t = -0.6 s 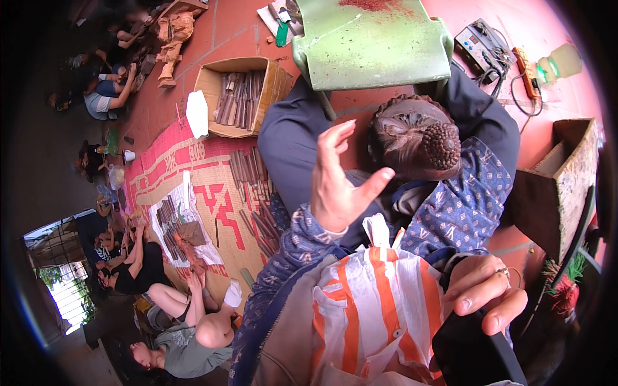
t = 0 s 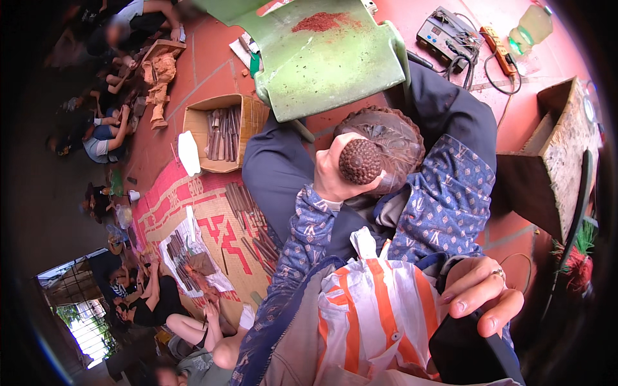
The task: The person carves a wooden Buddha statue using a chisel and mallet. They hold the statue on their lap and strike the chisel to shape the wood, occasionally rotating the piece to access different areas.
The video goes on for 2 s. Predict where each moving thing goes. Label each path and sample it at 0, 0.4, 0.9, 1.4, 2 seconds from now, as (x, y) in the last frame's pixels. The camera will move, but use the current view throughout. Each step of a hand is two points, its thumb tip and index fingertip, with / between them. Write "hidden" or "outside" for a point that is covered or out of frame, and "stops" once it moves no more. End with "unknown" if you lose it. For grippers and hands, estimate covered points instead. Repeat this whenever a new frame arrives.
dark wooden Buddha statue: (379, 150) (352, 154) (353, 146) (343, 144) (302, 151)
left hand: (380, 171)/(360, 137) (349, 160)/(305, 137) (340, 124)/(313, 106) (320, 118)/(298, 98) (249, 119)/(240, 102)
right hand: (484, 345)/(484, 329) (478, 343)/(477, 329) (484, 335)/(485, 321) (481, 323)/(493, 304) (464, 321)/(468, 292)

